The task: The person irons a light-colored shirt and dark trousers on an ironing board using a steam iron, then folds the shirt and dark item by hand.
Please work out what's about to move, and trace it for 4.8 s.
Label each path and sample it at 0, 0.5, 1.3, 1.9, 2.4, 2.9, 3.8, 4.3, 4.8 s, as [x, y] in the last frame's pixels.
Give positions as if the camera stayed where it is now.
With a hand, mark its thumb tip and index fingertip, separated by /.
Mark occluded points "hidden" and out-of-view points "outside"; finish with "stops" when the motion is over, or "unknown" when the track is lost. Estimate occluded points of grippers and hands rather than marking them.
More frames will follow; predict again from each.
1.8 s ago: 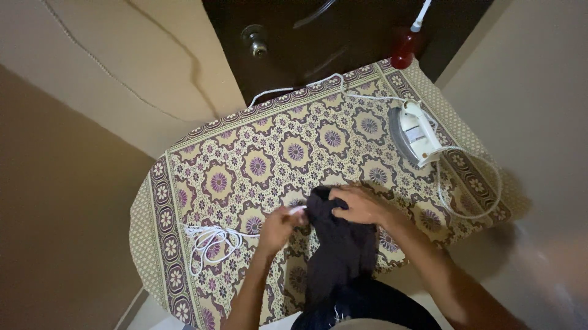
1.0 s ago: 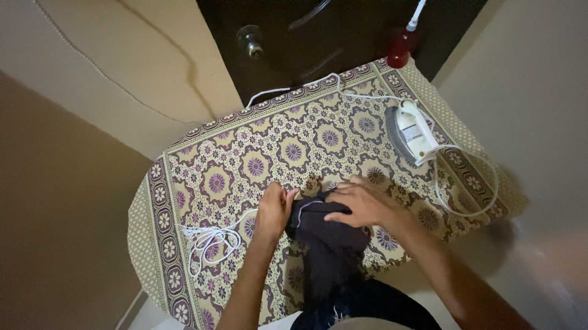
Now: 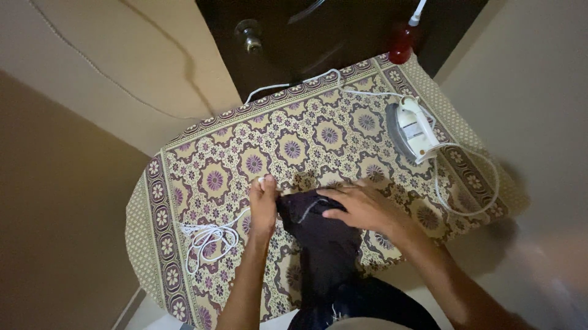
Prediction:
dark trousers: [327, 240] [328, 237] [330, 239] [328, 238] [325, 216] [326, 228] [326, 223] [328, 222] [334, 218]
white drawstring: [210, 242] [208, 243] [210, 242] [208, 242] [200, 239] [204, 241] [204, 241] [196, 243] [213, 243]
left hand: [270, 176]/[269, 191] [308, 201]/[297, 188] [281, 216]/[291, 199] [311, 223]/[302, 219] [274, 228]/[271, 229] [294, 237]/[290, 223] [283, 227]/[265, 205] [239, 200]/[234, 193] [162, 205]/[167, 205]
right hand: [325, 219]/[321, 198] [327, 195]/[321, 193] [340, 202]/[344, 200] [332, 194]/[330, 192] [384, 166]/[394, 150] [318, 206]/[312, 204] [337, 196]/[331, 192] [337, 198]/[335, 175] [340, 196]/[341, 193]

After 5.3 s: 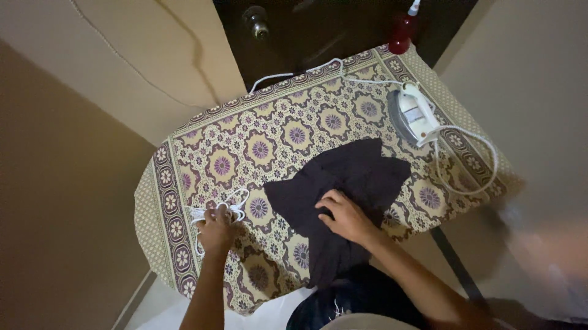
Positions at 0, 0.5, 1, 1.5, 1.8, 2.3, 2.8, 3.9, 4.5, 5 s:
dark trousers: [335, 197] [323, 195] [323, 195] [323, 195] [323, 195] [323, 195] [323, 195] [323, 195] [328, 221] [294, 234]
white drawstring: [221, 212] [271, 224] [252, 322] outside outside outside outside hidden hidden hidden
left hand: [238, 226]/[224, 208] [274, 237]/[262, 226] outside outside outside outside outside outside [309, 301]/[293, 289] [189, 275]/[198, 259]
right hand: [320, 217]/[319, 207] [285, 258]/[271, 217] [260, 318]/[241, 312] outside outside outside outside outside/[321, 297] [338, 294]/[341, 274] [330, 204]/[328, 188]

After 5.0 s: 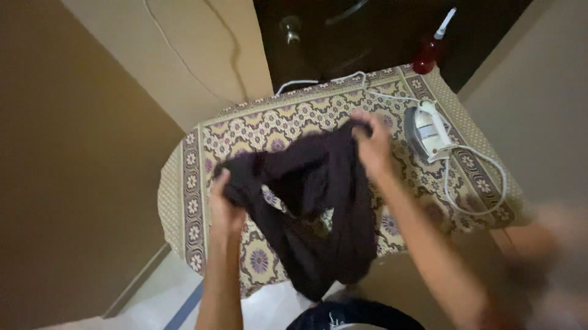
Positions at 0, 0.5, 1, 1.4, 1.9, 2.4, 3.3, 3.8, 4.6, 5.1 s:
dark trousers: [308, 188] [291, 166] [290, 166] [295, 167] [286, 163] [283, 164] [290, 161] [292, 164] stops
left hand: [227, 171]/[234, 164] [242, 209]/[240, 208] [325, 214]/[313, 208] [322, 174]/[312, 171] [336, 218]/[327, 218] [311, 221]/[314, 210] [343, 218]/[337, 212] [337, 220]/[327, 212] [341, 220]/[330, 215] [331, 217]/[331, 216]
right hand: [354, 130]/[353, 116] [335, 200]/[353, 188] [350, 203]/[355, 205] [376, 146]/[385, 137] [352, 225]/[352, 214] [352, 207]/[351, 198] [345, 214]/[340, 206] [344, 218]/[337, 213] [349, 229]/[341, 216] [355, 214]/[349, 206]

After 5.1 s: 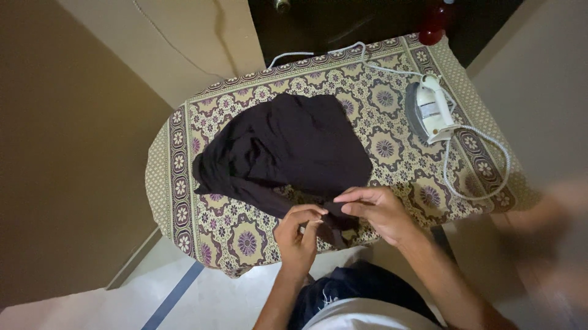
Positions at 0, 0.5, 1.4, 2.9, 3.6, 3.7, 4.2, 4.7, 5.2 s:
left hand: [317, 216]/[316, 216] [317, 215]/[314, 215] [264, 188]/[269, 182] [321, 309]/[315, 301] [257, 247]/[266, 237] [255, 247]/[265, 244] [261, 228]/[269, 230] [275, 207]/[264, 201] [299, 238]/[292, 238]
right hand: [345, 211]/[338, 202] [339, 215]/[332, 204] [352, 180]/[350, 171] [285, 253]/[300, 261] [298, 220]/[291, 225] [300, 218]/[295, 222] [316, 214]/[311, 216] [283, 196]/[296, 195] [279, 163]/[289, 166]

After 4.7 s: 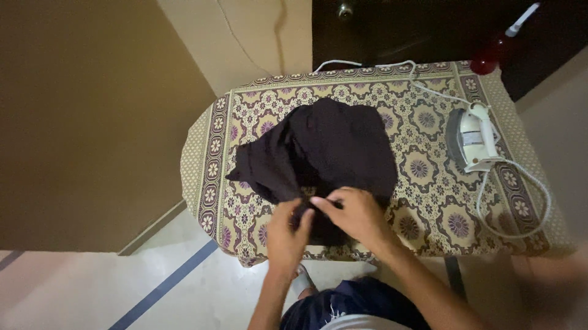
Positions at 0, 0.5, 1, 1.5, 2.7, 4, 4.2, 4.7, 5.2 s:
dark trousers: [322, 160] [319, 160] [313, 161] [328, 157] [334, 157] [392, 177] [396, 180] [403, 188] [340, 130]
left hand: [308, 210]/[298, 202] [323, 244]/[315, 243] [311, 243]/[308, 241] [326, 231]/[331, 208] [348, 225]/[339, 222] [306, 176]/[295, 161] [315, 183]/[301, 167] [297, 145]/[293, 140] [164, 51]/[166, 51]
right hand: [318, 201]/[329, 202] [315, 167]/[324, 172] [330, 156]/[334, 156] [357, 211]/[359, 202] [358, 233]/[355, 221] outside outside outside outside

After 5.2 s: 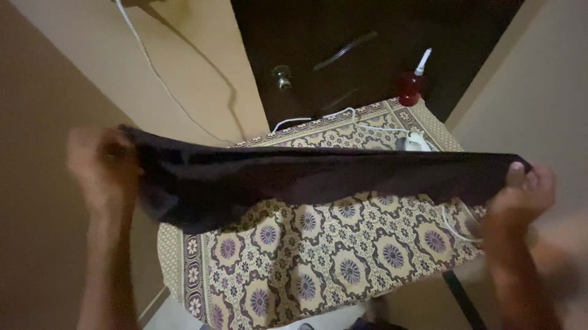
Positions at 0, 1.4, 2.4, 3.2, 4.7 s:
dark trousers: [294, 178] [304, 219] [283, 222] [290, 193] [286, 201]
left hand: [122, 146]/[124, 145] [133, 230]/[136, 219] [220, 147]/[216, 145] [305, 199]/[291, 187] [309, 205]/[282, 196]
right hand: [515, 173]/[517, 171] [492, 146]/[497, 137] [442, 207]/[442, 207] [441, 219]/[456, 204] [399, 216]/[418, 197]

